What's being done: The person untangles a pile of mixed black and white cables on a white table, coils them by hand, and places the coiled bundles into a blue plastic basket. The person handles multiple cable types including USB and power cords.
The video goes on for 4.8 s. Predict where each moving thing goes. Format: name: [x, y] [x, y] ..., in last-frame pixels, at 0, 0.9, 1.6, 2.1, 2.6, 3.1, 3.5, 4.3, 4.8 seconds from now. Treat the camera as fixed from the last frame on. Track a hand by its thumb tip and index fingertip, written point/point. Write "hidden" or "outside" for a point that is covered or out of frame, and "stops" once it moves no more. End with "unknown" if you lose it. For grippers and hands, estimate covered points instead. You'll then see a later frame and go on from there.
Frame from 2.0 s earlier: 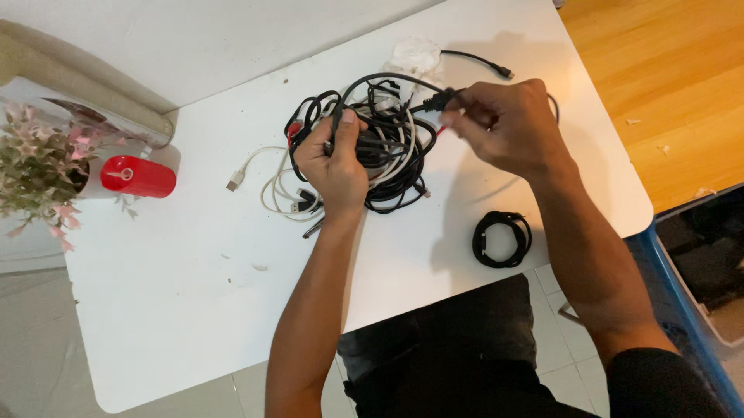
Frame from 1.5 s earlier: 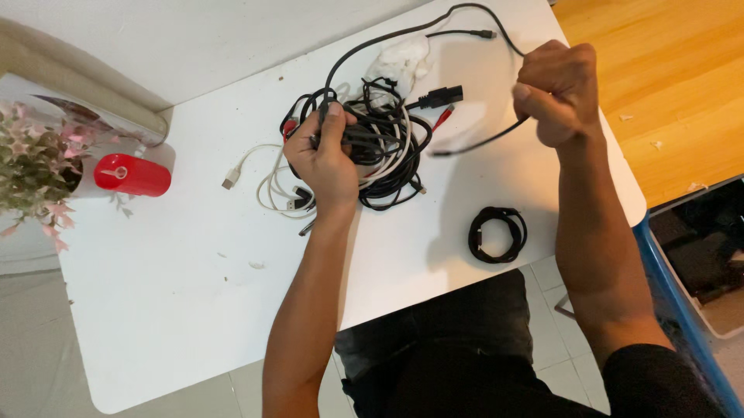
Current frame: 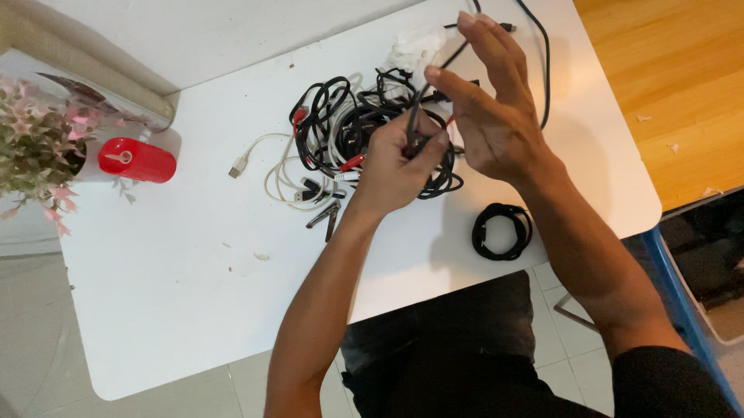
left hand: [443, 136]/[434, 148] [406, 119]/[421, 127] [346, 97]/[381, 100] [435, 134]/[419, 100] [430, 140]/[438, 94] [423, 120]/[430, 96] [391, 109]/[397, 88] [413, 120]/[421, 116] [411, 115]/[416, 101]
right hand: [460, 99]/[432, 73] [435, 135]/[427, 101] [450, 126]/[447, 134] [437, 129]/[450, 115] [433, 170]/[410, 109] [439, 126]/[443, 113] [436, 155]/[440, 116] [439, 117]/[448, 131] [427, 143]/[427, 110]

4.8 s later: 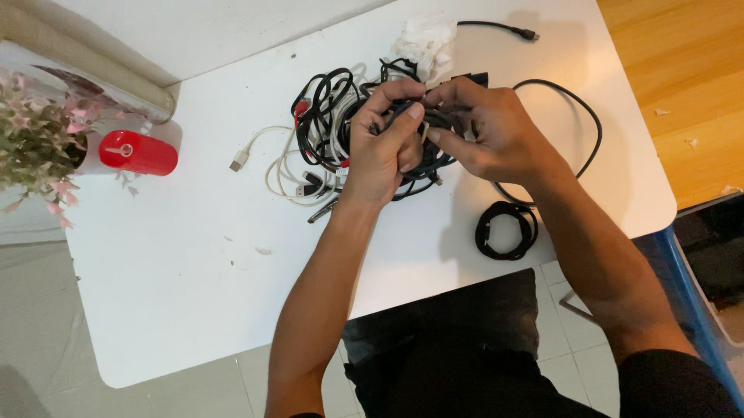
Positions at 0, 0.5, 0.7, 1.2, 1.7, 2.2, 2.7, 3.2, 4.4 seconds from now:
long dark gray USB cable: [418, 135] [404, 133] [396, 129] [414, 128] [399, 106] [393, 125] [412, 127] [414, 125] [371, 103]
left hand: [415, 107]/[419, 92] [396, 99]/[396, 102] [384, 94]/[385, 99] [391, 98]/[412, 101] [372, 101]/[373, 71] [387, 100]/[381, 91] [413, 114]/[402, 90] [407, 100]/[409, 122] [326, 88]/[347, 105]
right hand: [431, 137]/[432, 102] [471, 102]/[491, 107] [540, 42]/[563, 56] [461, 45]/[471, 58] [441, 148]/[407, 146] [519, 28]/[529, 37] [422, 145]/[419, 109] [425, 127]/[429, 112] [428, 137]/[423, 126]

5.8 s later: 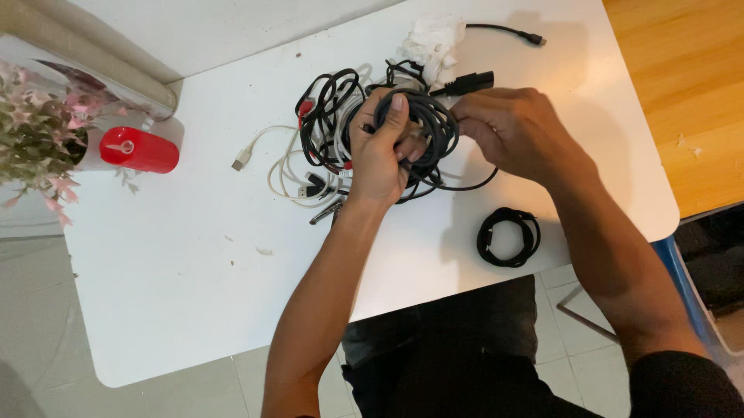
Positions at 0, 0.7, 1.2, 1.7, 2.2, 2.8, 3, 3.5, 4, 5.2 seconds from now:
long dark gray USB cable: [416, 128] [417, 123] [427, 127] [394, 114] [413, 128] [433, 143] [435, 141] [433, 151] [433, 153] [436, 160]
left hand: [398, 94]/[406, 112] [408, 100]/[417, 114] [420, 99]/[420, 121] [372, 93]/[380, 109] [389, 93]/[397, 113] [417, 102]/[425, 119] [411, 100]/[424, 117] [397, 101]/[419, 128] [407, 102]/[436, 125] [443, 124]/[439, 145]
right hand: [461, 120]/[463, 120] [432, 128]/[422, 122] [648, 14]/[616, 37] [527, 35]/[510, 46] [451, 114]/[441, 106] [463, 109]/[447, 94] [475, 99]/[464, 95] [429, 161]/[421, 132] [435, 153]/[434, 143] [539, 55]/[527, 52]

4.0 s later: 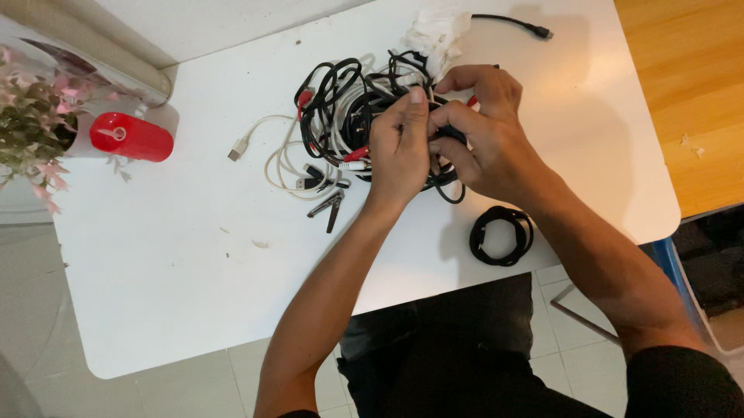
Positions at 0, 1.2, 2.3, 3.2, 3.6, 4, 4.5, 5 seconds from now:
long dark gray USB cable: [442, 145] [445, 152] [439, 170] [436, 143] [436, 147] [437, 153] [443, 121] [448, 121]
left hand: [418, 91]/[445, 117] [452, 116]/[448, 138] [445, 123]/[434, 121] [414, 96]/[412, 103] [414, 99]/[421, 109] [411, 90]/[411, 130] [406, 99]/[411, 81] [401, 89]/[413, 92]
right hand: [443, 146]/[443, 135] [559, 45]/[546, 41] [459, 132]/[453, 129] [437, 138]/[424, 92] [447, 116]/[426, 103] [432, 133]/[445, 99] [451, 111]/[446, 75] [461, 96]/[446, 72]

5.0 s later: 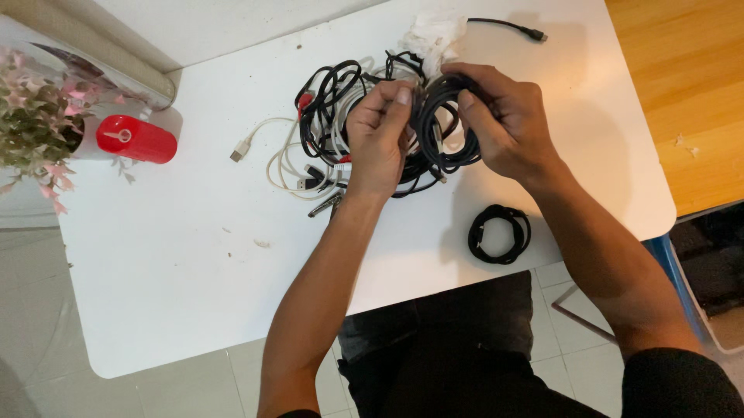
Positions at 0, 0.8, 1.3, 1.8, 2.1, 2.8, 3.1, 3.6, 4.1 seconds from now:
long dark gray USB cable: [449, 121] [432, 103] [434, 105] [428, 124] [436, 117] [436, 121] [444, 106] [471, 94] [509, 178]
left hand: [403, 90]/[414, 93] [419, 96]/[422, 62] [391, 88]/[424, 67] [389, 89]/[421, 109] [410, 95]/[428, 69] [401, 92]/[431, 96] [403, 96]/[419, 69] [436, 101]/[440, 65] [484, 165]/[478, 170]
right hand: [461, 96]/[447, 73] [477, 115]/[449, 56] [472, 80]/[442, 58] [447, 102]/[429, 74] [458, 89]/[434, 74] [456, 93]/[438, 79] [465, 79]/[452, 63] [491, 65]/[469, 38] [529, 158]/[513, 126]

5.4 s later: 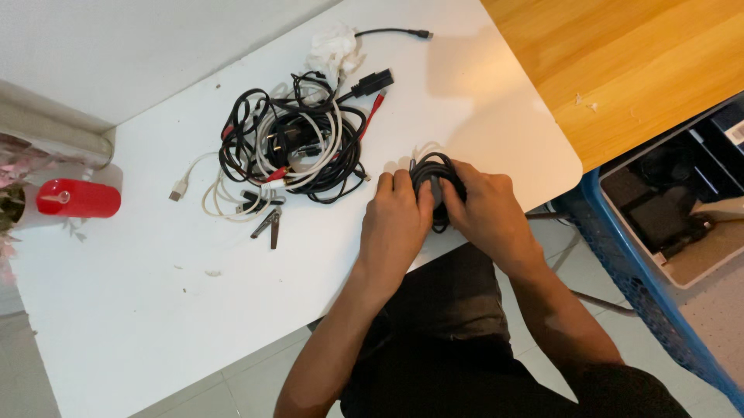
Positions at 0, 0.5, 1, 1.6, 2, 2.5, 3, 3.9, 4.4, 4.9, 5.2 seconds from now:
long dark gray USB cable: [436, 186] [452, 108] [454, 89] [434, 109] stops
small coiled black cable: [438, 209] [454, 131] [454, 109] [437, 117] stops
white USB cable: [223, 195] [223, 195] [223, 195] [223, 195] [223, 195] [241, 203] [236, 175] [276, 185] [301, 144] [289, 141] [289, 139]
left hand: [428, 186]/[409, 185] [448, 108]/[427, 105] [462, 97]/[426, 98] [331, 168]/[321, 168] [222, 148]/[221, 148] [213, 199]/[205, 174] [268, 196]/[251, 184] [218, 195]/[228, 185] [258, 195]/[254, 154] [252, 180]/[258, 155] [225, 165]/[222, 151]
right hand: [441, 182]/[445, 165] [459, 107]/[470, 107] [457, 88]/[473, 78] [344, 161]/[324, 137] [277, 189]/[272, 172] [286, 192]/[271, 179] [295, 178]/[278, 161] [288, 174]/[282, 166] [322, 112]/[317, 129] [329, 104]/[321, 118] [346, 90]/[346, 117]

